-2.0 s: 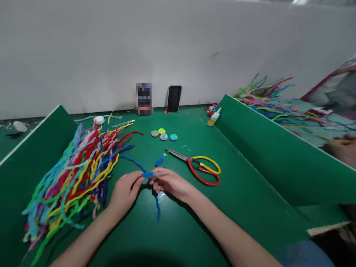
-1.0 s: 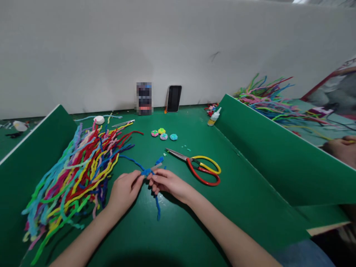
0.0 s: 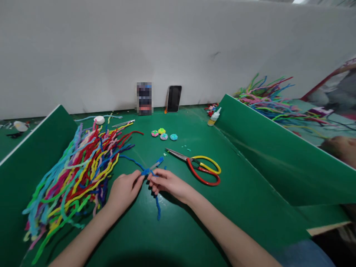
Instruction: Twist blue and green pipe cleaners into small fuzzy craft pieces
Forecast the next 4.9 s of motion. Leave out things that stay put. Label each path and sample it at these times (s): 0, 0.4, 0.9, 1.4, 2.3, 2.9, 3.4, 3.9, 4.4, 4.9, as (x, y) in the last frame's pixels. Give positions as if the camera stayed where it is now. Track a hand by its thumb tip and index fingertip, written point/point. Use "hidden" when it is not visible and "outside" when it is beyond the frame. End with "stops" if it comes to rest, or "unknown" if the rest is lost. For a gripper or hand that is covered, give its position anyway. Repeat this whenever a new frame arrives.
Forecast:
right hand: (150, 178)/(150, 180) (149, 179)/(149, 181) (149, 179)/(149, 182) (150, 178)/(147, 182) (154, 175)/(150, 175) (155, 174)/(150, 174) (155, 173)/(150, 173) stops

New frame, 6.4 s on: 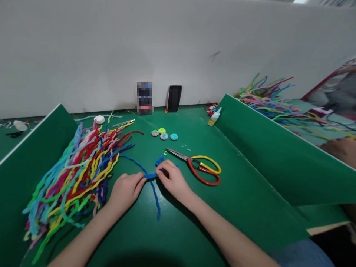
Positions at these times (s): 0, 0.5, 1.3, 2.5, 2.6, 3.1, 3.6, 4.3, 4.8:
coiled blue pipe cleaner: (151, 176) (151, 176) (150, 177) (151, 178) (151, 179) (151, 180) (149, 180) (151, 185) (146, 178)
translucent gray rod: (156, 175) (156, 175) (156, 177) (159, 180) (159, 180) (159, 183) (158, 182) (158, 186) (153, 175)
left hand: (146, 179)/(143, 182) (146, 178)/(144, 180) (145, 177)/(145, 176) (145, 179)/(145, 177) (145, 179)/(146, 177) (144, 180)/(146, 177) (145, 180)/(149, 170) (150, 186)/(149, 184) (146, 180)/(147, 181)
right hand: (158, 171)/(156, 174) (158, 171)/(157, 175) (157, 172)/(158, 175) (156, 176)/(158, 179) (156, 176)/(158, 179) (156, 178)/(160, 182) (155, 177)/(160, 181) (153, 182)/(158, 185) (154, 177)/(151, 177)

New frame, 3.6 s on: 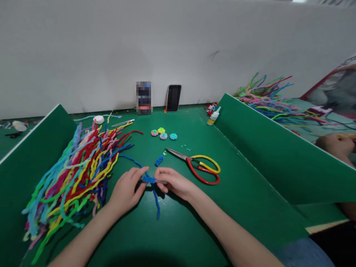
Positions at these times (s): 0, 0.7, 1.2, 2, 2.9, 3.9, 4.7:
coiled blue pipe cleaner: (149, 179) (151, 184) (145, 178) (144, 172) (144, 172) (144, 174) (146, 176)
translucent gray rod: (157, 182) (158, 186) (152, 175) (147, 167) (147, 168) (149, 170) (150, 173)
left hand: (144, 180)/(148, 170) (149, 186)/(148, 184) (145, 180)/(146, 181) (139, 173)/(143, 167) (140, 174)/(142, 169) (142, 176)/(142, 175) (143, 178)/(142, 178)
right hand: (155, 177)/(159, 180) (152, 181)/(157, 185) (153, 177)/(150, 177) (151, 177)/(144, 177) (151, 178)/(144, 179) (151, 176)/(147, 181) (153, 175)/(148, 179)

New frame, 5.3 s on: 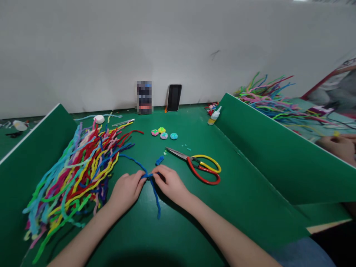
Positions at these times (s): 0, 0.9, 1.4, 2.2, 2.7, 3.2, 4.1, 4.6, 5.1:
coiled blue pipe cleaner: (147, 176) (149, 177) (149, 176) (150, 178) (150, 179) (150, 179) (152, 179) stops
translucent gray rod: (151, 174) hidden hidden hidden hidden hidden (155, 177) (157, 179) (157, 182)
left hand: (145, 178)/(144, 177) (145, 179)/(145, 178) (146, 180)/(145, 180) (148, 181)/(146, 181) (149, 182)/(148, 182) (149, 182)/(149, 181) (148, 183)/(149, 178) stops

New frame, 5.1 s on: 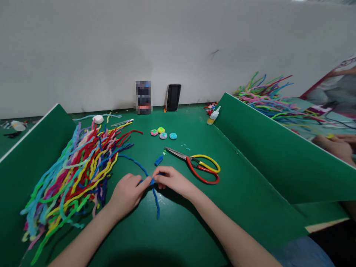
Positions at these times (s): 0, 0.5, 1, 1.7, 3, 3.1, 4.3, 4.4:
coiled blue pipe cleaner: (152, 182) (153, 185) (153, 187) (147, 180) (142, 171) stops
translucent gray rod: (156, 182) (159, 185) (160, 188) (154, 177) (147, 165) stops
left hand: (146, 184)/(151, 179) (146, 186)/(153, 180) (149, 188)/(152, 181) (147, 182)/(147, 180) (139, 174)/(139, 174) stops

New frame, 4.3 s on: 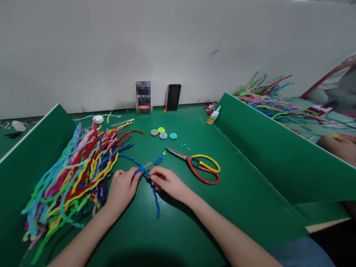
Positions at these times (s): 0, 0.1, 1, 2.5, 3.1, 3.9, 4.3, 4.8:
coiled blue pipe cleaner: (143, 171) (143, 171) (144, 172) (146, 174) (147, 175) (150, 176) stops
translucent gray rod: (147, 166) (147, 166) (149, 169) (150, 172) (151, 173) (153, 174) stops
left hand: (140, 172)/(139, 174) (140, 172)/(139, 174) (142, 175)/(141, 177) (144, 176)/(143, 177) (145, 177)/(143, 178) (148, 180)/(146, 179) stops
right hand: (149, 177)/(150, 178) (149, 178)/(150, 179) (151, 177)/(150, 179) (151, 177)/(149, 180) (153, 174)/(148, 177) stops

